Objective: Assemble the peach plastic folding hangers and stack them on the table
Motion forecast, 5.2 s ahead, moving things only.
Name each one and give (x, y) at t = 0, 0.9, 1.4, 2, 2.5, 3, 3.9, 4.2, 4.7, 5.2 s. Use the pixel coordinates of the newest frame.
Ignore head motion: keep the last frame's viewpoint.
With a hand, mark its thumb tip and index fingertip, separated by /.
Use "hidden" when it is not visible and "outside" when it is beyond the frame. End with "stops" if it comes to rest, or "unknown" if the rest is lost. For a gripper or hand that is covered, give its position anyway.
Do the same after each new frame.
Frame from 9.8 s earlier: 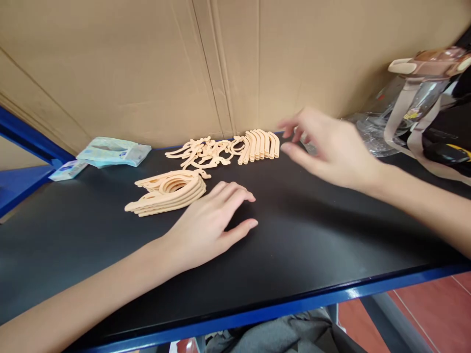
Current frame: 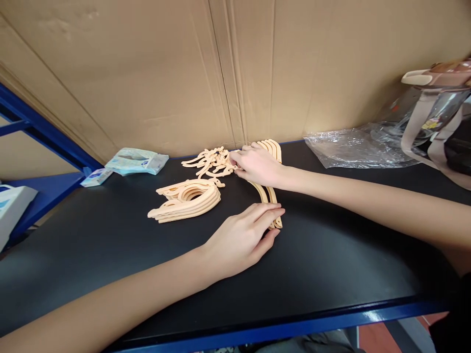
peach plastic hanger arm: (263, 196) (273, 203) (275, 212) stops
peach plastic hanger arm: (274, 199) (285, 211) (289, 211) stops
peach plastic hanger hook: hidden hidden hidden hidden hidden (248, 156) (248, 158) (238, 161) (237, 137) (285, 172)
peach curved hanger connector: (233, 164) (259, 205) (261, 208) (260, 209) (270, 210) (272, 212) (270, 216) (272, 216) (273, 220) (264, 219)
peach curved hanger connector: hidden (219, 183) (219, 183) (216, 178) (277, 205) (278, 211) (275, 216) (277, 214) (280, 214) (273, 212)
left hand: (275, 230)/(287, 214) (277, 233)/(286, 226) (269, 226)/(282, 213) (264, 226)/(283, 212) (265, 221)/(278, 202) (263, 217)/(273, 209) (261, 221)/(274, 211) (264, 221)/(274, 212) (268, 224)/(276, 213) (260, 222)/(263, 220)
right hand: (238, 168)/(235, 165) (274, 198)/(276, 201) (273, 195)/(272, 195) (225, 176)/(231, 180) (291, 205)/(288, 205) (255, 162)/(256, 162) (243, 148)/(245, 149) (233, 158)/(238, 158) (244, 152)/(245, 154) (290, 187)/(295, 189)

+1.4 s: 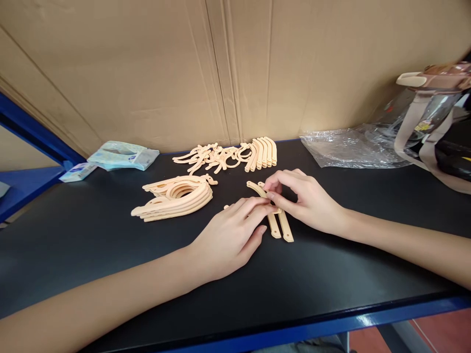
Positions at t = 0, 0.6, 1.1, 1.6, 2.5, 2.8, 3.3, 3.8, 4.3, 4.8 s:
peach plastic hanger arm: (270, 214) (270, 214) (270, 214) (270, 214) (270, 214) (270, 214) (270, 214) (270, 214) (270, 214) (274, 229)
peach plastic hanger hook: hidden hidden hidden (242, 154) (242, 155) (232, 158) (230, 132) (279, 170) stops
peach curved hanger connector: (254, 207) (253, 208) (263, 210) (265, 212) (264, 216) (265, 216) (266, 220) (257, 219) (243, 204) (243, 205)
peach curved hanger connector: (210, 180) (208, 175) (270, 204) (272, 210) (268, 215) (270, 213) (273, 214) (266, 212) (250, 199) (249, 202)
left hand: (261, 226)/(276, 213) (256, 226)/(277, 212) (258, 221)/(272, 201) (255, 217)/(267, 208) (254, 221)/(267, 211) (257, 221)/(267, 212) (261, 224)/(269, 212) (253, 222)/(256, 220) (242, 211)/(236, 213) (273, 272)/(265, 253)
right hand: (267, 194)/(266, 194) (218, 174)/(224, 178) (285, 205)/(282, 205) (249, 160)/(251, 160) (238, 145)/(239, 147) (227, 156)/(232, 156) (238, 148)/(239, 150) (284, 186)/(290, 188) (279, 187)/(284, 188) (275, 188)/(283, 188)

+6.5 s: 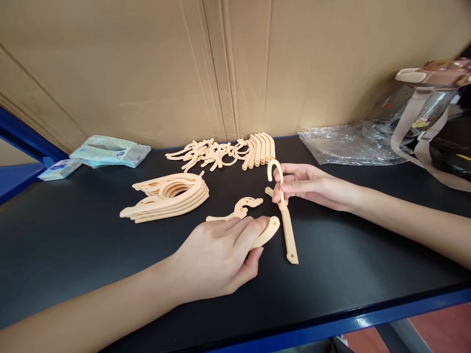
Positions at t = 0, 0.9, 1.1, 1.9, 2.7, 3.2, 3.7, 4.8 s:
peach plastic hanger arm: (261, 236) (254, 232) (232, 225) (237, 223) (238, 224) (237, 222) (235, 224) (233, 218)
peach plastic hanger hook: (278, 177) (277, 189) (282, 192) (275, 189) (276, 186) (270, 190) (269, 191) (268, 185)
left hand: (254, 243)/(264, 229) (256, 235)/(261, 232) (254, 228)/(268, 213) (253, 235)/(277, 221) (246, 232)/(283, 223) (247, 233)/(279, 224) (245, 230)/(276, 223) (253, 225)/(277, 214)
right hand: (280, 189)/(279, 184) (281, 203)/(273, 191) (282, 203)/(279, 194) (276, 201)/(274, 193) (276, 198)/(275, 188) (271, 203)/(269, 195) (269, 208)/(270, 198) (269, 198)/(262, 189)

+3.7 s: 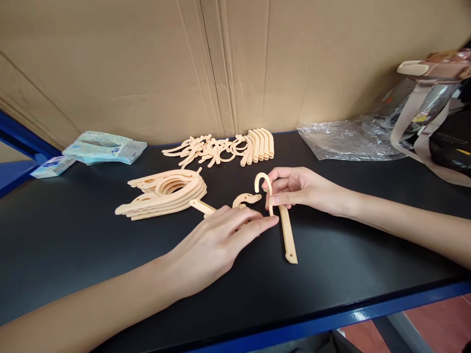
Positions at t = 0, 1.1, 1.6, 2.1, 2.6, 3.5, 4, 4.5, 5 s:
peach plastic hanger arm: (233, 221) (231, 215) (231, 216) (229, 214) (226, 212) (229, 213) (231, 213) (234, 216) (234, 217)
peach plastic hanger hook: (267, 187) (266, 181) (265, 181) (265, 183) (271, 170) (268, 176) (267, 176) stops
left hand: (243, 227)/(274, 219) (251, 222)/(276, 211) (248, 223)/(275, 209) (249, 222)/(273, 213) (248, 216)/(269, 202) (246, 219)/(275, 207) (245, 218)/(275, 210) (251, 223)/(280, 214) (257, 225)/(277, 203)
right hand: (267, 204)/(268, 195) (267, 195)/(260, 185) (265, 195)/(262, 186) (263, 201)/(263, 190) (268, 183)/(269, 175) (266, 189)/(266, 179) (266, 190)/(265, 183) (267, 192)/(263, 187) (268, 193)/(261, 184)

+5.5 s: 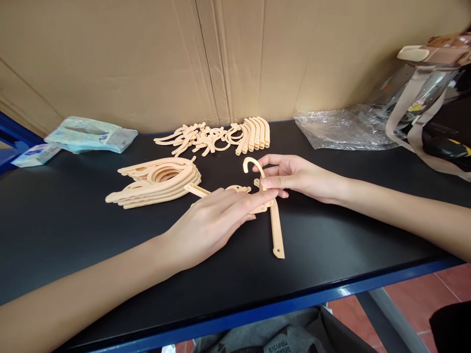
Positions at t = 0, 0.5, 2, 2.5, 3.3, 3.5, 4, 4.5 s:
peach plastic hanger arm: (229, 203) (224, 204) (202, 204) stops
peach plastic hanger arm: (275, 217) (275, 217) (261, 209) (264, 206) (274, 192) stops
peach plastic hanger hook: (258, 170) (260, 167) (249, 177) (255, 186) (259, 169) (263, 172) (265, 177) (267, 179)
left hand: (249, 212)/(273, 195) (246, 212)/(271, 199) (244, 204)/(249, 187) (241, 202)/(235, 208) (244, 201)/(241, 203) (247, 205)/(244, 206) (248, 205)/(248, 203) (248, 207)/(250, 205)
right hand: (258, 183)/(255, 176) (256, 182)/(260, 174) (263, 218)/(264, 214) (263, 212)/(269, 211) (263, 197)/(266, 199) (263, 199)/(262, 197) (263, 198)/(263, 197) (262, 202)/(262, 198)

